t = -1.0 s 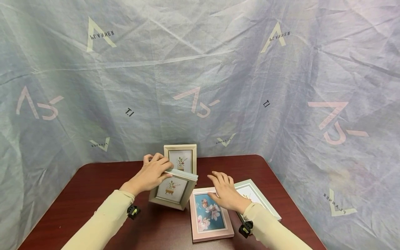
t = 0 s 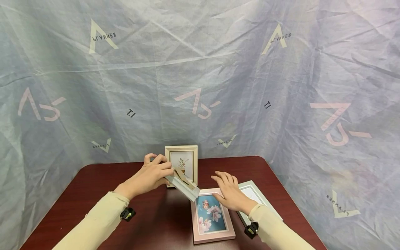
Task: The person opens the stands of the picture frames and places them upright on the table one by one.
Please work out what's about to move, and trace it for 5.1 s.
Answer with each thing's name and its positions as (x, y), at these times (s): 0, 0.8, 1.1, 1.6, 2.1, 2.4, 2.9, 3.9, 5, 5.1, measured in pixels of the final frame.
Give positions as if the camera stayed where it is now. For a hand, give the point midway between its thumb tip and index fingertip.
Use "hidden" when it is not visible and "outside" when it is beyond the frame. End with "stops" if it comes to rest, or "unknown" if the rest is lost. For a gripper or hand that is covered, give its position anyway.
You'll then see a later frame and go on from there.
silver picture frame with potted plant print: (182, 185) (191, 186) (193, 186) (195, 187) (198, 190) (199, 190) (199, 191) (200, 191) (195, 193) (195, 193)
left hand: (170, 183) (176, 187) (176, 187) (178, 189) (181, 191) (182, 191) (182, 191) (182, 191) (178, 194) (178, 194)
right hand: (213, 186) (219, 183) (219, 182) (218, 179) (210, 176) (207, 173) (202, 173) (203, 173) (206, 170) (206, 170)

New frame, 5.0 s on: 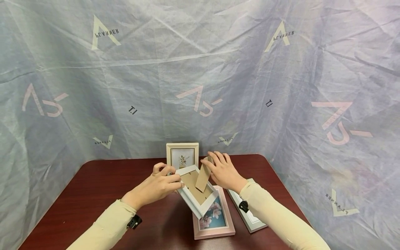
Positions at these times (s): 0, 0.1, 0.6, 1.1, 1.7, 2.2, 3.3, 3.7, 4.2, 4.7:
silver picture frame with potted plant print: (196, 190) (196, 190) (196, 190) (194, 190) (187, 194) (183, 189) (175, 193) stops
left hand: (180, 190) (180, 191) (180, 190) (181, 187) (180, 179) (178, 174) (171, 169) stops
right hand: (207, 167) (207, 167) (207, 168) (213, 166) (221, 167) (224, 170) (221, 173) (210, 173) (200, 177) (198, 179)

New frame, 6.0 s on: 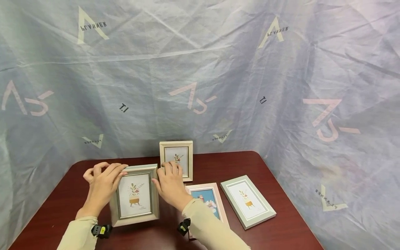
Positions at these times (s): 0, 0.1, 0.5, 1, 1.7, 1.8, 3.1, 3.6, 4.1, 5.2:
silver picture frame with potted plant print: (134, 195) (132, 196) (126, 197) stops
left hand: (125, 170) (123, 171) (115, 174) (113, 178) (112, 177) (112, 177) (116, 174) (138, 173) (163, 176) (193, 183)
right hand: (155, 177) (154, 177) (147, 179) (144, 180) (143, 178) (143, 178) (160, 180) (178, 179) (195, 181) (209, 186)

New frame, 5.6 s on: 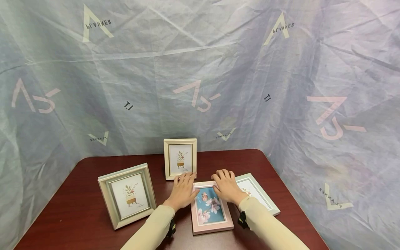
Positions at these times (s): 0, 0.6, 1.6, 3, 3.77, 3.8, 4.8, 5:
pink picture frame with blossom print: (210, 206) (210, 206) (210, 206) (208, 207) (207, 206) (206, 205) (198, 194) (197, 192)
left hand: (198, 182) (200, 186) (199, 185) (200, 180) (201, 179) (201, 179) (201, 170) (201, 172)
right hand: (213, 183) (215, 182) (214, 181) (220, 178) (222, 179) (222, 179) (226, 170) (229, 170)

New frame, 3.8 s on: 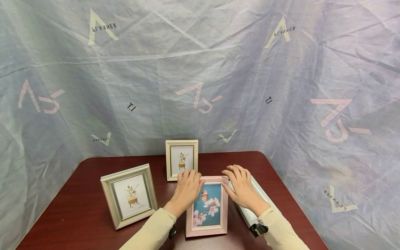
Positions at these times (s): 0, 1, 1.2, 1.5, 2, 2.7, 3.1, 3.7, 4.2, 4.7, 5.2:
pink picture frame with blossom print: (207, 206) (200, 193) (198, 191) (200, 189) (204, 188) (210, 194) (213, 194) (214, 194) (215, 196) stops
left hand: (202, 179) (202, 171) (202, 173) (200, 174) (198, 178) (195, 180) (194, 181) (194, 181) (195, 184) stops
right hand: (223, 180) (227, 171) (230, 171) (231, 171) (233, 173) (235, 179) unknown

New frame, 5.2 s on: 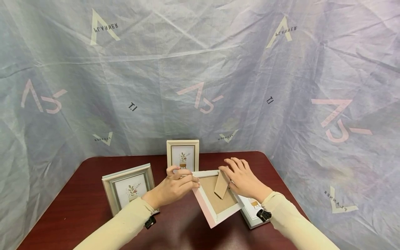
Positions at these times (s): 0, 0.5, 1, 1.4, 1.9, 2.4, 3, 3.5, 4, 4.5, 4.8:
pink picture frame with blossom print: (216, 197) (215, 196) (216, 197) (216, 197) (212, 194) (207, 188) (201, 186) (199, 189) stops
left hand: (197, 185) (196, 185) (197, 185) (197, 185) (197, 181) (196, 176) (193, 170) (193, 169) (191, 166) stops
right hand: (226, 174) (229, 172) (229, 172) (230, 171) (238, 171) (241, 173) (239, 177) (238, 178) (226, 178) (217, 177) (216, 175)

